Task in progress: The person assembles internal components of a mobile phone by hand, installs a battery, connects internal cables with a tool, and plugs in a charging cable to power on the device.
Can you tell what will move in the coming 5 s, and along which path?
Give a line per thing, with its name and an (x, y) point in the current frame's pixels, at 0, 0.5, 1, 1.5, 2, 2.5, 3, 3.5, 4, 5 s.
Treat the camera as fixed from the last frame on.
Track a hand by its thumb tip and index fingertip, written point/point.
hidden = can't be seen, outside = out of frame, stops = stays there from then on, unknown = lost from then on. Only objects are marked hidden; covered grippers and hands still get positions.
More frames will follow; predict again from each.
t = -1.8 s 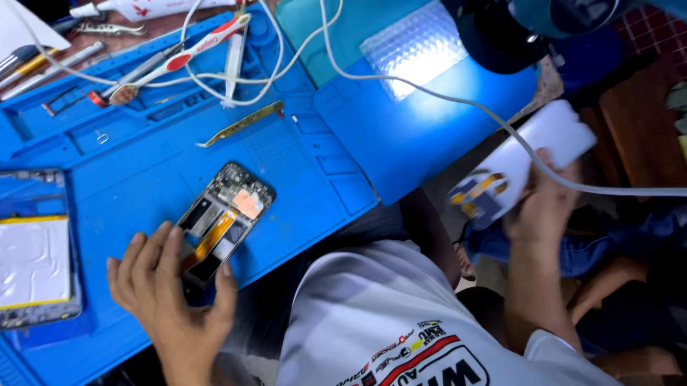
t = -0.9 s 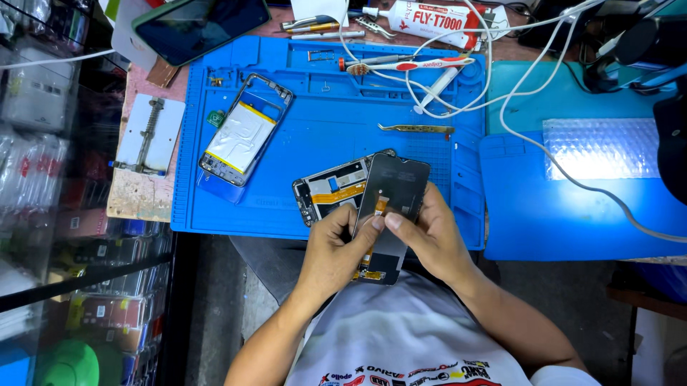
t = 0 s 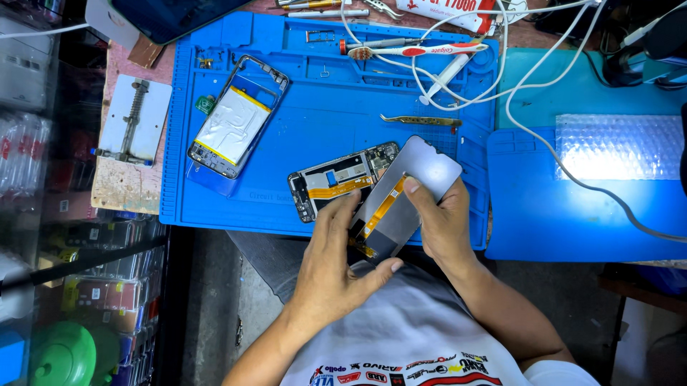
phone display panel: (406, 200) (382, 189) (316, 173) (469, 192) (472, 153) (341, 154) (350, 168) (368, 132) (352, 141) hidden
phone midframe with orange flex cable: (343, 181) (343, 181) (343, 181) (343, 181) (337, 171) (272, 139) (289, 138) (354, 136) (336, 149) (380, 177)
motherboard with copper shield: (382, 160) (382, 160) (382, 160) (382, 160) (371, 152) (260, 141) stops
left hand: (398, 266)/(353, 192) (381, 250)/(365, 193) (269, 204)/(327, 183) (416, 293)/(418, 233) (335, 202)/(317, 151) (277, 184)/(288, 142) (296, 180)/(297, 134) (366, 181)/(324, 128) (342, 195)/(328, 130) (371, 215)/(321, 150)
right hand: (409, 184)/(404, 167) (436, 217)/(404, 186) (420, 211)/(406, 192) (459, 225)/(419, 172) (489, 176)/(467, 126) (338, 181)/(351, 117) (358, 200)/(367, 153) (394, 145)/(375, 134) (364, 167)/(367, 141) (430, 177)/(407, 162)

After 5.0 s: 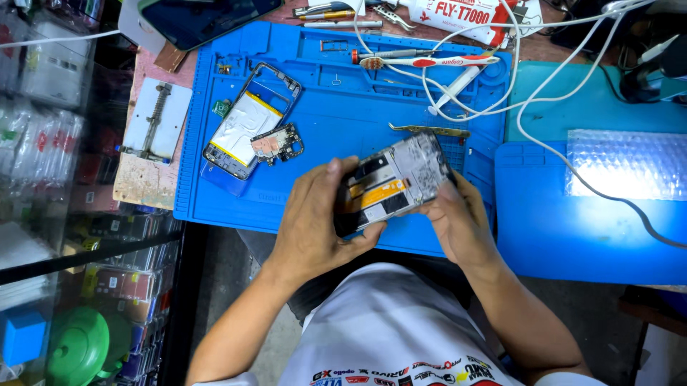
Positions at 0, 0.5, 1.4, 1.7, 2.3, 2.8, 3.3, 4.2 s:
phone midframe with orange flex cable: (391, 184) (380, 211) (334, 202) (345, 188) (368, 173) (349, 173) stops
motherboard with copper shield: (276, 144) (276, 144) (295, 136) (448, 163) (454, 168) (399, 187) stops
left hand: (381, 221)/(335, 155) (322, 219)/(330, 203) (302, 203)/(292, 189) (352, 211)/(345, 180) (386, 214)/(371, 209) (354, 237)/(345, 227) (351, 236)/(340, 227) (349, 232)/(338, 212)
right hand: (443, 188)/(420, 171) (433, 197)/(414, 199) (303, 141)/(301, 118) (457, 167)/(449, 138) (455, 198)/(463, 148) (419, 211)/(398, 172) (414, 217)/(396, 183) (414, 217)/(397, 187)

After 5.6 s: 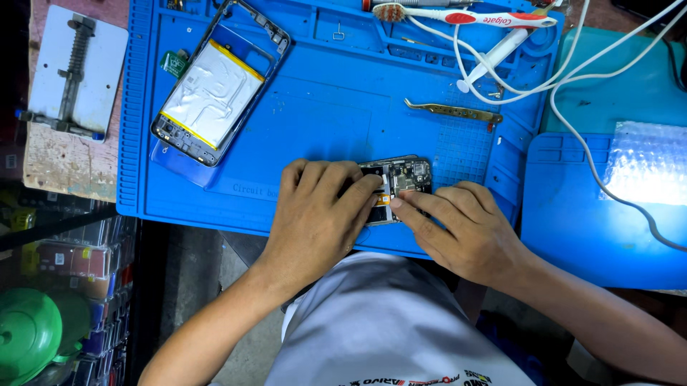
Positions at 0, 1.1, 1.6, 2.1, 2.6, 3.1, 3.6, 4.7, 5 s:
phone midframe with orange flex cable: (376, 193) (352, 202) (357, 197) (368, 191) (375, 188) (375, 186) (375, 186) (354, 193) (347, 196)
motherboard with copper shield: (411, 182) (408, 194) (399, 190) (400, 186) (402, 183) (402, 183) (403, 183) (405, 185) (398, 189)
left hand: (371, 203)/(374, 181) (315, 248)/(282, 170) (345, 210)/(349, 177) (370, 192)/(368, 176) (369, 197)/(371, 173) (370, 194)/(374, 169) (369, 193)/(373, 171) (248, 132)/(245, 90) (214, 146)/(181, 80)
right hand: (413, 225)/(398, 203) (409, 225)/(412, 179) (401, 224)/(403, 184) (401, 222)/(400, 191) (386, 232)/(385, 186) (385, 226)/(386, 184) (384, 228)/(387, 184) (386, 229)/(389, 180) (392, 220)/(417, 166)

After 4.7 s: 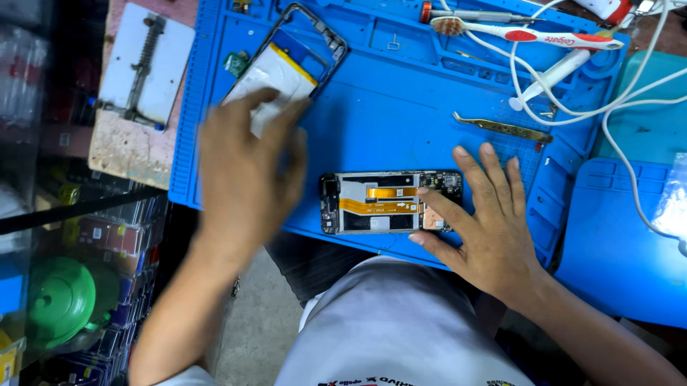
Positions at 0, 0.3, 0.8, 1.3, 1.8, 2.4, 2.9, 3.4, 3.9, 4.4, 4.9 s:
phone midframe with orange flex cable: (389, 202) (382, 204) (390, 201) (390, 227) (390, 227) (398, 198) (395, 199) (399, 198) stops
motherboard with copper shield: (440, 199) (434, 203) (442, 200) (441, 221) (441, 221) (437, 196) stops
silver battery with yellow edges: (274, 84) (268, 93) (274, 84) (336, 131) (381, 140) (379, 197) (377, 200) (380, 198) stops
left hand: (298, 135)/(302, 96) (262, 145)/(241, 81) (256, 104)/(247, 97) (315, 152)/(327, 111) (366, 206)/(371, 145) (368, 241)/(384, 204) (367, 242)/(385, 211) (370, 239)/(383, 208) stops
right hand: (416, 241)/(425, 193) (423, 233)/(456, 182) (421, 235)/(435, 198) (443, 216)/(466, 149) (432, 150)/(412, 143) (441, 240)/(436, 219) (440, 241)/(426, 219) (446, 237)/(426, 216) (443, 239)/(424, 220) (437, 241)/(422, 220) (435, 237)/(424, 216)

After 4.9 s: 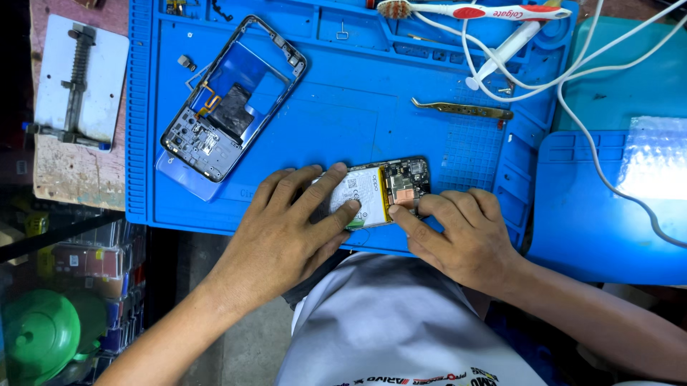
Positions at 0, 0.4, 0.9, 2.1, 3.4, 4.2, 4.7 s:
phone display panel: hidden hidden hidden (449, 187) hidden hidden (419, 219)
phone midframe with orange flex cable: (367, 195) (362, 193) (370, 188) (462, 199) (371, 234) (385, 237) (417, 235)
left hand: (344, 242)/(351, 208) (354, 242)/(389, 206) (364, 244)/(399, 198) (402, 228)/(386, 208) (343, 230)/(360, 218) (355, 228)/(361, 216) (356, 226)/(362, 214)
right hand: (412, 231)/(397, 212) (409, 229)/(403, 213) (409, 225)/(407, 211) (423, 240)/(440, 164) (394, 228)/(385, 208) (391, 221)/(388, 201) (395, 215)/(400, 201)

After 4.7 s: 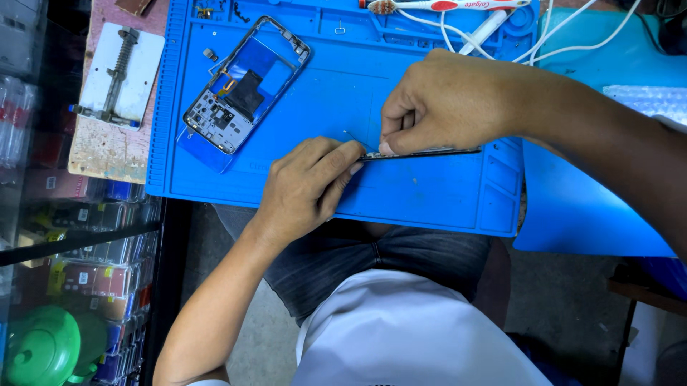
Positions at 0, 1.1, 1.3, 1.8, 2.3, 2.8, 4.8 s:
phone display panel: (413, 154) (417, 153) (417, 147) (410, 142) stops
phone midframe with orange flex cable: (410, 152) (413, 150) (415, 143) (408, 139) (401, 138) (402, 137) (407, 139)
left hand: (358, 165)/(362, 147) (359, 169)/(363, 146) (362, 160)/(364, 137) (358, 156)/(358, 132) stops
right hand: (392, 150)/(397, 147) (383, 152)/(399, 140) (397, 141)/(402, 133) (391, 140)/(399, 137) (390, 134)/(392, 135) (393, 133)/(393, 133) (385, 139)/(395, 136)

